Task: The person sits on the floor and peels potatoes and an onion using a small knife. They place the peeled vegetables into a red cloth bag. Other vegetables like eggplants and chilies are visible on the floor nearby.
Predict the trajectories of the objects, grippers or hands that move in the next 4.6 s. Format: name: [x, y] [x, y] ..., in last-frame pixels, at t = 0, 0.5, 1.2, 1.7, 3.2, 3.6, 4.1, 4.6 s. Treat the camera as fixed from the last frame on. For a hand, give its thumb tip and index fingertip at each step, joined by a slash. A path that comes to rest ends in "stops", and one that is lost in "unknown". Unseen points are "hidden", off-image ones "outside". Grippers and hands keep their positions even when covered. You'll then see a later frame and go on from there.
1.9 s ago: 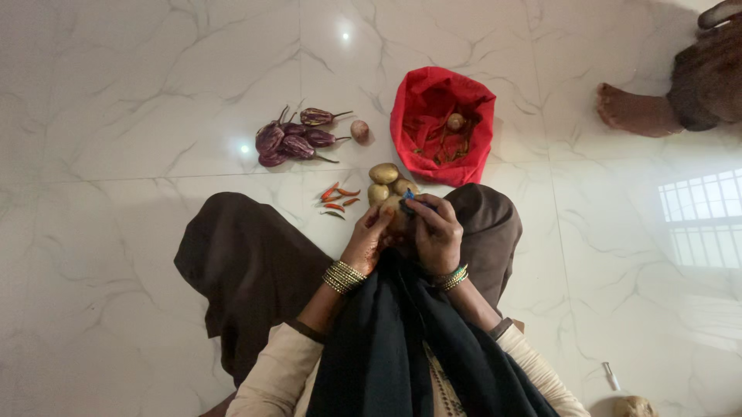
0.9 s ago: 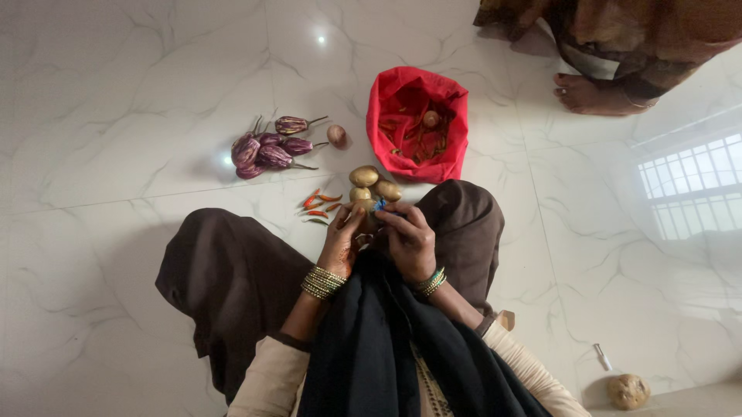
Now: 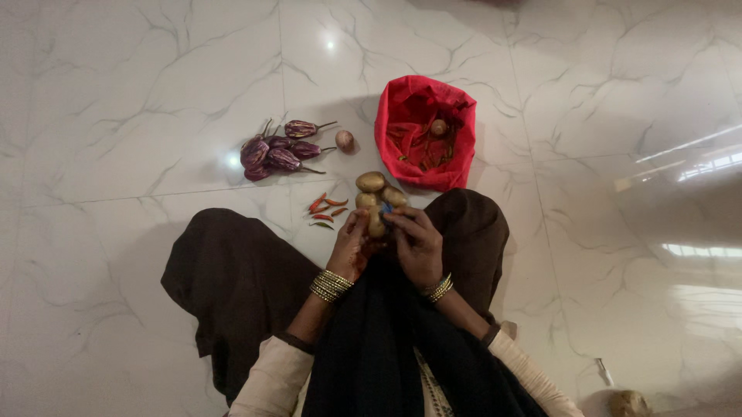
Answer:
brown potato: [377, 221] [379, 212] [377, 224] [373, 223] [396, 193] hidden hidden hidden
small blue and black peeling tool: [386, 212] [387, 214] [391, 215] [389, 219] [427, 178] [469, 168] stops
small pale onion: [439, 126] [439, 126] [439, 126] [439, 126] [439, 126] [439, 126] [433, 141] [428, 153]
left hand: [363, 212]/[373, 210] [363, 208]/[386, 203] [362, 211]/[386, 212] [366, 215]/[380, 207] [397, 201]/[401, 187] [412, 192]/[404, 167] [457, 135]/[458, 127] [421, 157]/[422, 151]
right hand: [399, 226]/[391, 214] [399, 226]/[390, 214] [399, 230]/[392, 217] [399, 233]/[389, 219] [429, 180]/[431, 171] [473, 172]/[476, 163] [469, 162]/[473, 154] [468, 167]/[470, 160]

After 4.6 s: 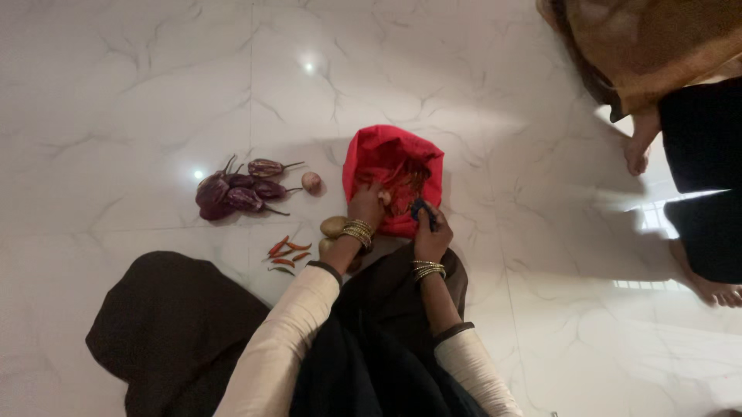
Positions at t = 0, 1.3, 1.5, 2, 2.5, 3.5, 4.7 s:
small blue and black peeling tool: [420, 208] [340, 260] [327, 253] [330, 262] stops
small pale onion: [384, 197] [323, 258] stops
left hand: [380, 198]/[381, 191] [314, 260]/[322, 243] [313, 253]/[323, 234] [316, 257]/[323, 247] [314, 260]/[323, 252] [322, 270]/[326, 252] [319, 263]/[325, 249]
right hand: [423, 211]/[425, 204] [341, 260]/[337, 250] [337, 268]/[330, 256] [339, 276]/[333, 266] [337, 279]/[331, 269] [337, 279]/[331, 267] [336, 273]/[333, 262]

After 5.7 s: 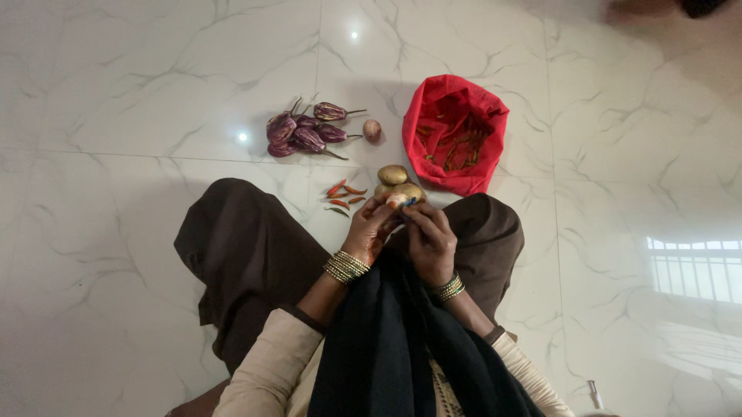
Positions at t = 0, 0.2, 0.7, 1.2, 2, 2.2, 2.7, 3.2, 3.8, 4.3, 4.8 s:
small blue and black peeling tool: [410, 204] [413, 202] [416, 203] [416, 206] [410, 210] [416, 208] [402, 218] [398, 218] [397, 212] [448, 185] [459, 187]
small pale onion: [397, 202] [399, 204] [402, 208] [403, 209] [396, 205] [403, 217] [390, 221] [382, 217] [368, 152] [367, 158] [367, 164]
left hand: [392, 204]/[393, 196] [395, 204]/[399, 196] [397, 206]/[403, 198] [400, 211]/[404, 198] [390, 206]/[394, 199] [397, 212]/[404, 204] [389, 218]/[395, 211] [391, 218]/[388, 207] [377, 156]/[361, 147] [416, 145]/[409, 136] [450, 153]/[452, 151]
right hand: [412, 220]/[409, 209] [417, 214]/[416, 203] [423, 212]/[422, 201] [422, 212]/[421, 202] [411, 222]/[409, 211] [420, 216]/[419, 205] [404, 229]/[405, 212] [396, 225]/[397, 209] [399, 219]/[398, 204] [447, 196]/[450, 182] [456, 192]/[462, 178]

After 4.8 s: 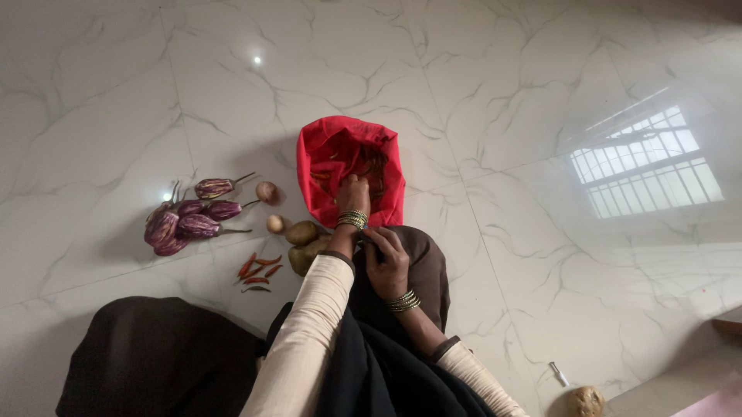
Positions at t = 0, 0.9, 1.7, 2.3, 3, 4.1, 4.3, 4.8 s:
small blue and black peeling tool: [368, 236] [301, 294] [313, 288] [313, 287] [318, 280] [328, 284] [325, 286] [333, 274]
thin greenish-brown chili: hidden [308, 271] [321, 273] [315, 273] [327, 267] [324, 274] stops
left hand: [362, 185]/[363, 182] [294, 282]/[296, 270] [314, 284]/[317, 273] [312, 282]/[320, 274] [326, 284]/[327, 271] [327, 291]/[332, 275] [329, 293]/[331, 274] [332, 295]/[332, 279]
right hand: [368, 242]/[368, 228] [315, 306]/[299, 296] [331, 300]/[316, 289] [332, 293]/[317, 283] [338, 291]/[321, 281] [345, 292]/[331, 283] [345, 295]/[328, 285] [349, 288]/[339, 278]

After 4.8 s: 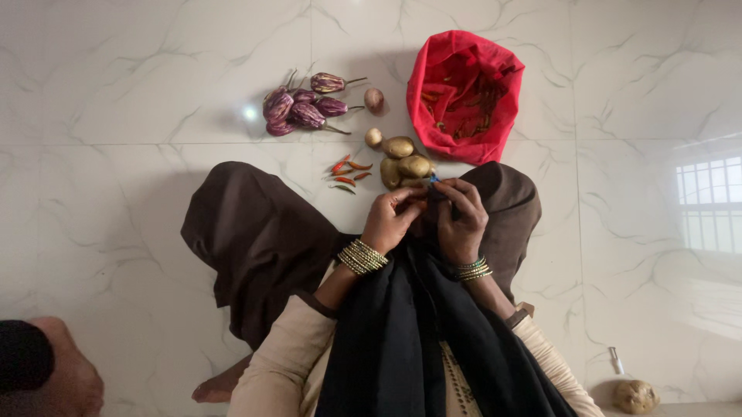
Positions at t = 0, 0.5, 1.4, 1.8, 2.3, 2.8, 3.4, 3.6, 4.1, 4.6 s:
small blue and black peeling tool: [434, 182] [455, 181] [490, 143] [450, 165] [404, 191] [419, 187] [430, 184] [418, 188] [423, 187] [432, 182]
thin greenish-brown chili: [419, 184] [342, 157] [363, 187] stops
thin orange-red chili: hidden hidden hidden [439, 169] [397, 186] [400, 177] [419, 181] [418, 176] [417, 183] [423, 185]
left hand: [420, 207]/[424, 193] [348, 154]/[342, 147] [461, 119]/[463, 114] [437, 174]/[440, 167] [403, 194]/[408, 188] [398, 172]/[400, 170] [419, 195]/[423, 182] [414, 186]/[420, 170] [418, 199]/[424, 184] [422, 202]/[427, 186]
right hand: [444, 200]/[440, 186] [462, 191]/[462, 180] [492, 153]/[497, 140] [458, 171]/[455, 155] [422, 201]/[412, 187] [432, 196]/[428, 185] [440, 195]/[435, 179] [432, 203]/[424, 188] [436, 204]/[429, 188] [440, 199]/[436, 186]

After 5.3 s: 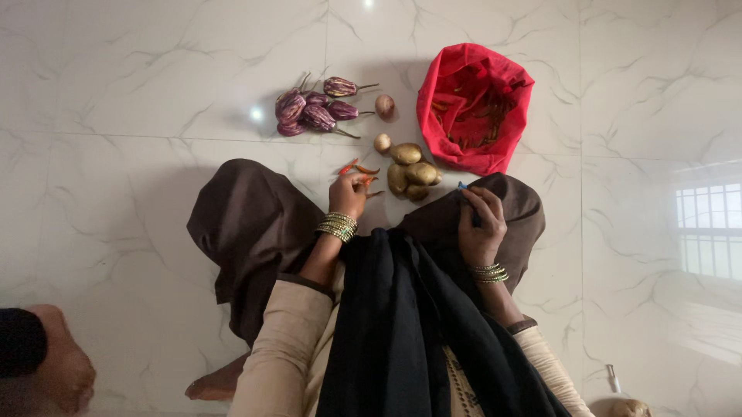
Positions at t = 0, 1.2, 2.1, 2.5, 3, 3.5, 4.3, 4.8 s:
small blue and black peeling tool: [461, 190] [443, 196] [437, 198] [433, 198] [450, 164] [465, 146] [405, 192] [411, 196]
thin orange-brown chili: hidden hidden hidden hidden hidden hidden [388, 186] [401, 199]
left hand: [366, 181]/[366, 176] [238, 307]/[256, 320] [235, 318]/[248, 322] [251, 287]/[254, 290] [405, 190]/[399, 176] [462, 99]/[464, 94] [393, 191]/[395, 188] [404, 207]/[407, 199]
right hand: [466, 202]/[467, 190] [451, 206]/[445, 187] [447, 209]/[440, 191] [444, 211]/[437, 192] [456, 172]/[456, 157] [465, 152]/[470, 139] [414, 197]/[411, 182] [422, 208]/[415, 190]

